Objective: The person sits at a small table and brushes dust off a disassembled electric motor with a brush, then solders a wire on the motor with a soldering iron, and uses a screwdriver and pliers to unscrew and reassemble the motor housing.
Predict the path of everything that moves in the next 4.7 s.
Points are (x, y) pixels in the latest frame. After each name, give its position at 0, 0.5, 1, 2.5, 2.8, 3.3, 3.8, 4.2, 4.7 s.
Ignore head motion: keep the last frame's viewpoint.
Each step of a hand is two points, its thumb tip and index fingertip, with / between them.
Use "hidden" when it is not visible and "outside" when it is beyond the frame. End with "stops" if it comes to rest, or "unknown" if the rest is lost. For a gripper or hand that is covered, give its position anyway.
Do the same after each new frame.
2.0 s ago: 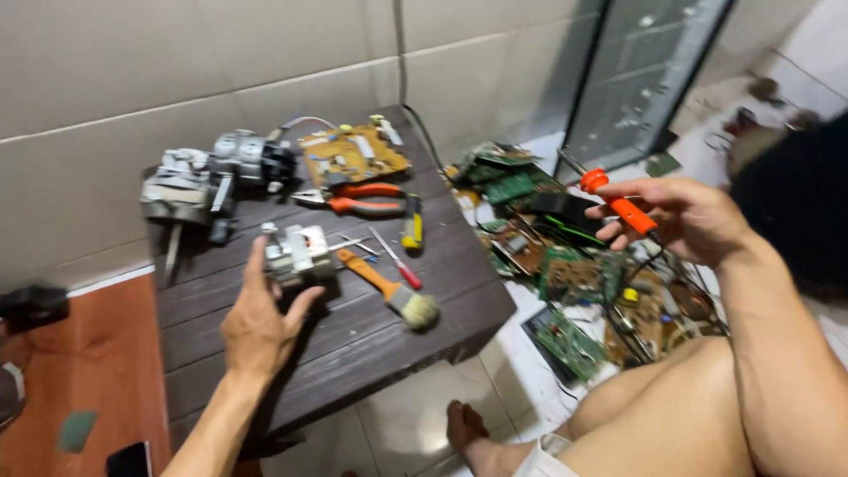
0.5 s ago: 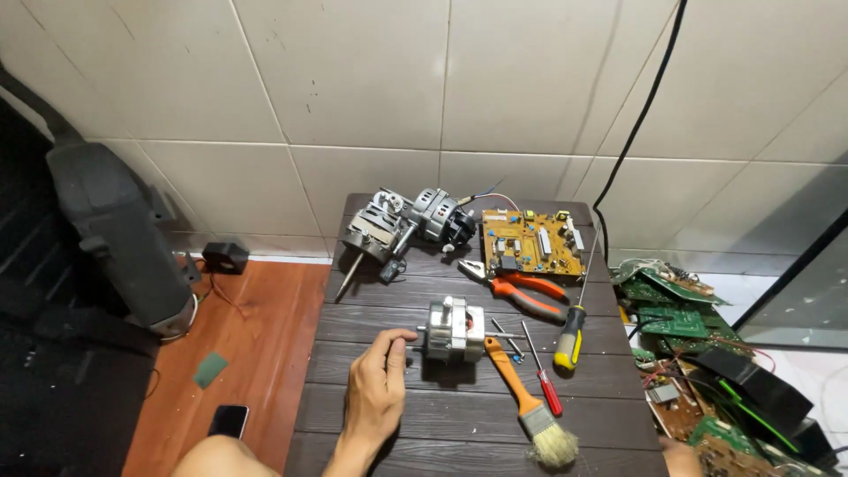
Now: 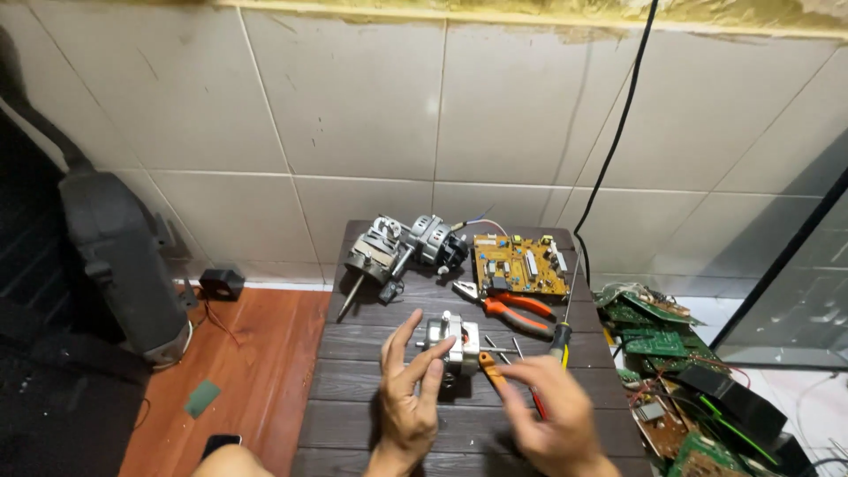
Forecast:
silver motor with copper windings: (453, 344) (439, 334) (443, 330) (444, 334) stops
orange-handled brush: (494, 375) (494, 375) (494, 375) (494, 375) (494, 375) (494, 375) (494, 375) (502, 391) (526, 394)
small coil of solder wire: hidden hidden hidden hidden hidden hidden (400, 288) (377, 343) (377, 343)
left hand: (436, 363)/(454, 344) (415, 305)/(432, 308) (406, 292)/(420, 288) (427, 305)/(433, 304) (429, 307)/(436, 304) (424, 306)/(431, 306) (397, 303)/(401, 289) (409, 312)/(410, 293) (464, 373)/(427, 295)
right hand: (513, 393)/(510, 368) (439, 374)/(436, 307) (438, 362)/(441, 291) (452, 332)/(444, 293) (454, 330)/(451, 298) (457, 328)/(457, 298) (480, 310)/(481, 292) (502, 411)/(531, 407) (520, 420)/(536, 412)

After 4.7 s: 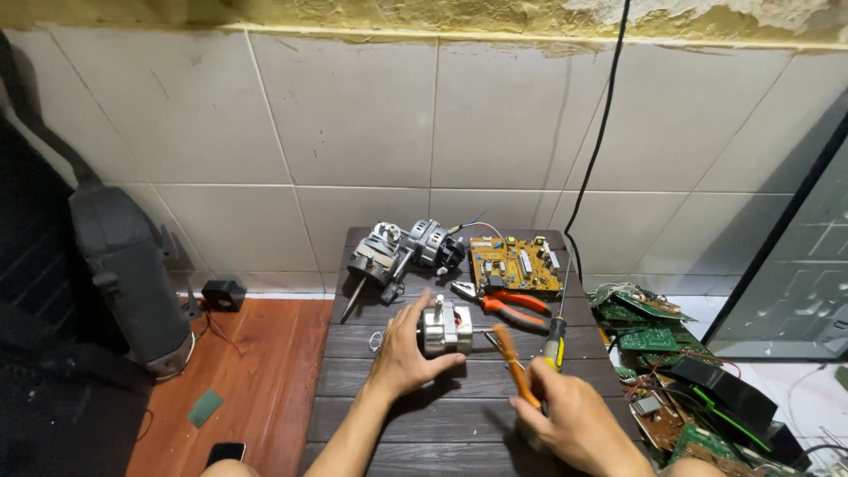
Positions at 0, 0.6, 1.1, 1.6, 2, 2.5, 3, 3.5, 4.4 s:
silver motor with copper windings: (447, 329) (447, 337) (452, 342) (458, 345) (455, 335) (455, 340) (462, 348) (457, 348) (458, 340)
orange-handled brush: (522, 379) (481, 352) (506, 383) (508, 377) (519, 377) (538, 375) (517, 392) (535, 372) (533, 387)
left hand: (463, 363)/(425, 290) (475, 364)/(438, 309) (476, 370)/(443, 310) (468, 357)/(450, 312) (477, 361)/(449, 307) (477, 363)/(450, 312) (463, 376)/(462, 319) (466, 380)/(460, 315) (465, 368)/(457, 307)
right hand: (517, 405)/(532, 396) (470, 353)/(464, 332) (496, 381)/(487, 366) (492, 379)/(481, 361) (503, 381)/(498, 355) (512, 374)/(514, 343) (505, 392)/(492, 356) (511, 366)/(509, 343) (513, 376)/(509, 384)

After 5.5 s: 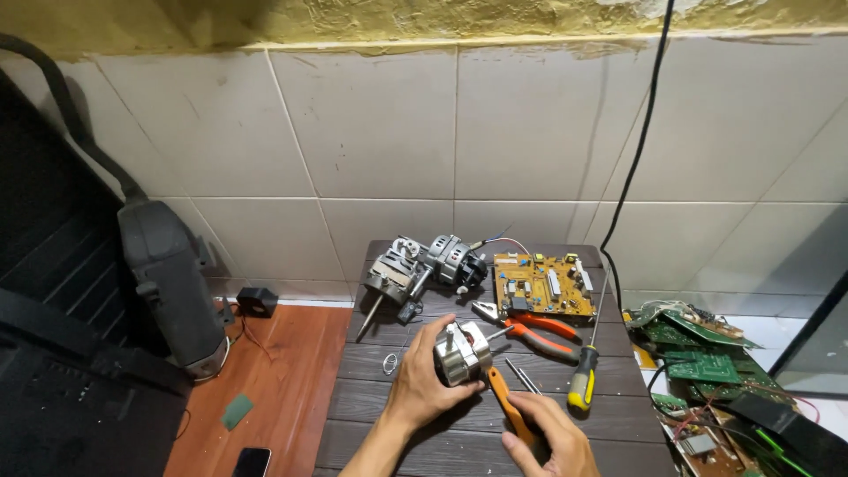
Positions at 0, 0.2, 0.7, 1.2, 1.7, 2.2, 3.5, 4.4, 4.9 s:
silver motor with copper windings: (461, 352) (463, 354) (366, 337) stops
vented motor with black gearbox: (454, 262) (454, 262) (454, 262) (454, 262) (454, 262) (457, 261) (473, 327) (453, 329) (446, 317)
long yellow and black screwdriver: (587, 360) (587, 360) (587, 360) (587, 360) (587, 360) (587, 360) (585, 360) (647, 381) (585, 423)
left hand: (481, 390)/(452, 314) (483, 384)/(456, 323) (396, 351)/(351, 320) (399, 367)/(357, 327) (403, 378)/(329, 326) (450, 309)/(464, 267) (505, 353)/(466, 300) (487, 344)/(435, 292) (467, 346)/(448, 329)
right hand: (507, 437)/(507, 400) (517, 437)/(511, 407) (515, 433)/(509, 414) (517, 433)/(508, 416) (517, 431)/(510, 417) (516, 434)/(509, 420) (583, 377)/(590, 365) (643, 393)/(657, 376) (592, 459)/(587, 411)

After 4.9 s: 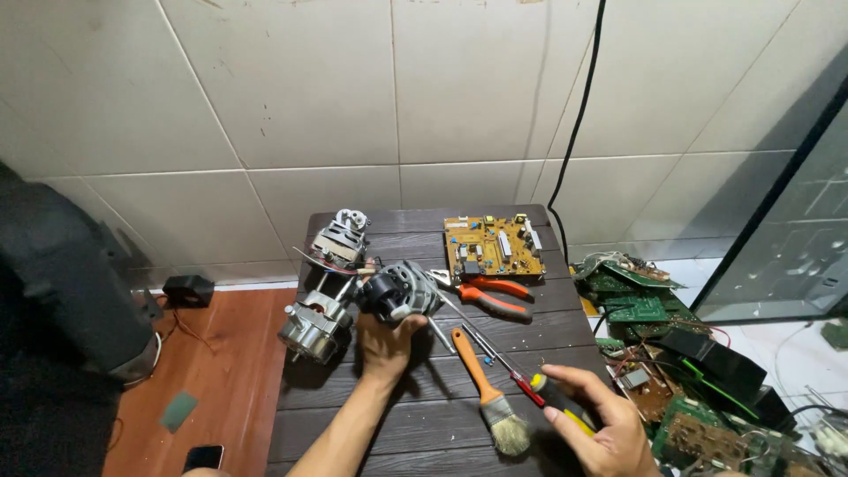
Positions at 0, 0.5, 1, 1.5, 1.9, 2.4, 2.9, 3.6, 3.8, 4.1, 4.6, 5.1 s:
vented motor with black gearbox: (400, 291) (394, 290) (403, 298) (403, 295) (410, 305) (425, 314) (449, 323) stops
long yellow and black screwdriver: (550, 391) (566, 409) (592, 406) (619, 372) (602, 367) (581, 367) (558, 389) stops
small red screwdriver: (517, 378) (517, 378) (517, 378) (517, 378) (517, 378) (517, 378) (527, 375) (509, 341) (499, 331) (501, 329) (503, 332) (492, 332)
left hand: (424, 322)/(403, 305) (411, 301)/(422, 318) (430, 317)/(407, 289) (432, 316)/(400, 279) (444, 320)/(401, 278) (455, 327)/(407, 289) (462, 344)/(439, 293) (471, 361)/(441, 284) (455, 352)/(426, 277) (444, 349)/(424, 281) (444, 349)/(432, 286) (440, 350)/(432, 289)
right hand: (555, 419)/(549, 373) (568, 434)/(562, 392) (593, 433)/(587, 389) (615, 397)/(620, 363) (595, 387)/(610, 351) (565, 387)/(583, 354) (528, 393)/(533, 376) (522, 351)/(501, 338) (511, 346)/(502, 333) (508, 344)/(500, 334) (503, 341)/(495, 342) (498, 339)/(484, 338)

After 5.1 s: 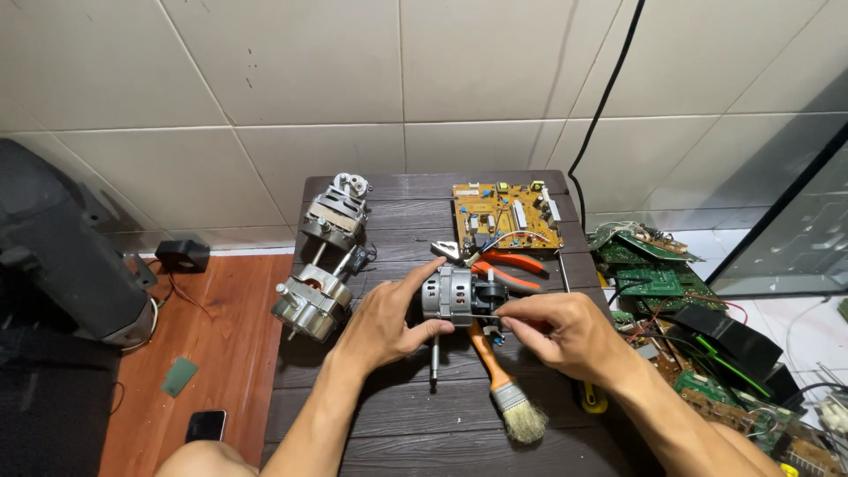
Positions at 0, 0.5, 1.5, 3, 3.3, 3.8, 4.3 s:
vented motor with black gearbox: (458, 295) (454, 302) (460, 314) (452, 314) (454, 320) stops
long yellow and black screwdriver: (588, 382) (588, 382) (588, 382) (660, 409) (630, 422) (642, 421) (645, 423)
small red screwdriver: (510, 318) (504, 328) (514, 306) (511, 372) stops
left hand: (447, 329)/(438, 263) (459, 344)/(435, 261) (458, 348)/(458, 272) (469, 346)/(454, 279) (473, 354)/(461, 281) (472, 356)/(461, 284) (471, 363)/(462, 287)
right hand: (510, 319)/(495, 317) (508, 337)/(499, 322) (510, 307)/(498, 303) (671, 431)/(648, 397) (643, 451)/(625, 412) (657, 455)/(640, 412) (662, 452)/(642, 416)

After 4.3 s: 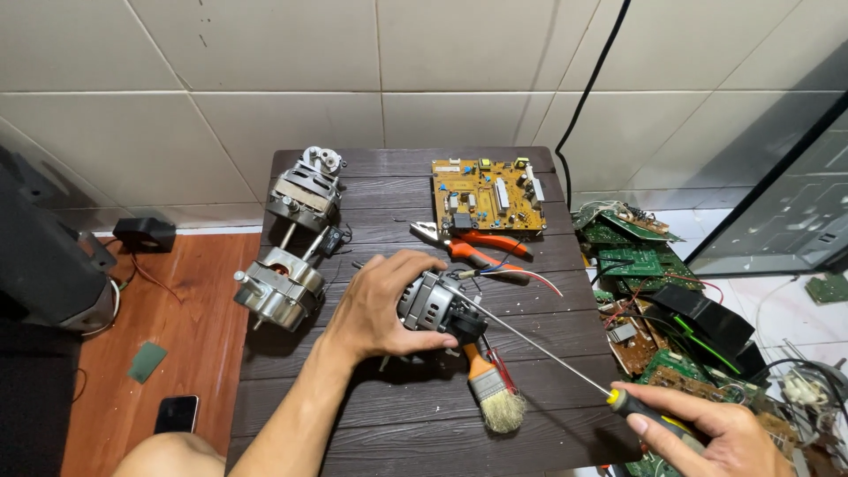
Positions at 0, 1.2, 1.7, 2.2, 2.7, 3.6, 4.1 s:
long yellow and black screwdriver: (628, 405) (606, 412) (631, 383) (634, 372) (629, 373) (629, 358) (630, 354)
left hand: (453, 348)/(445, 269) (439, 326)/(437, 277) (442, 320)/(432, 271) (443, 318)/(430, 270) (442, 318)/(428, 267) (445, 313)/(413, 267) (446, 310)/(413, 266)
right hand: (642, 432)/(624, 397) (613, 441)/(583, 390) (682, 374)/(643, 361) (655, 392)/(646, 362) (663, 378)/(651, 349) (664, 381)/(663, 346) (671, 360)/(657, 334)

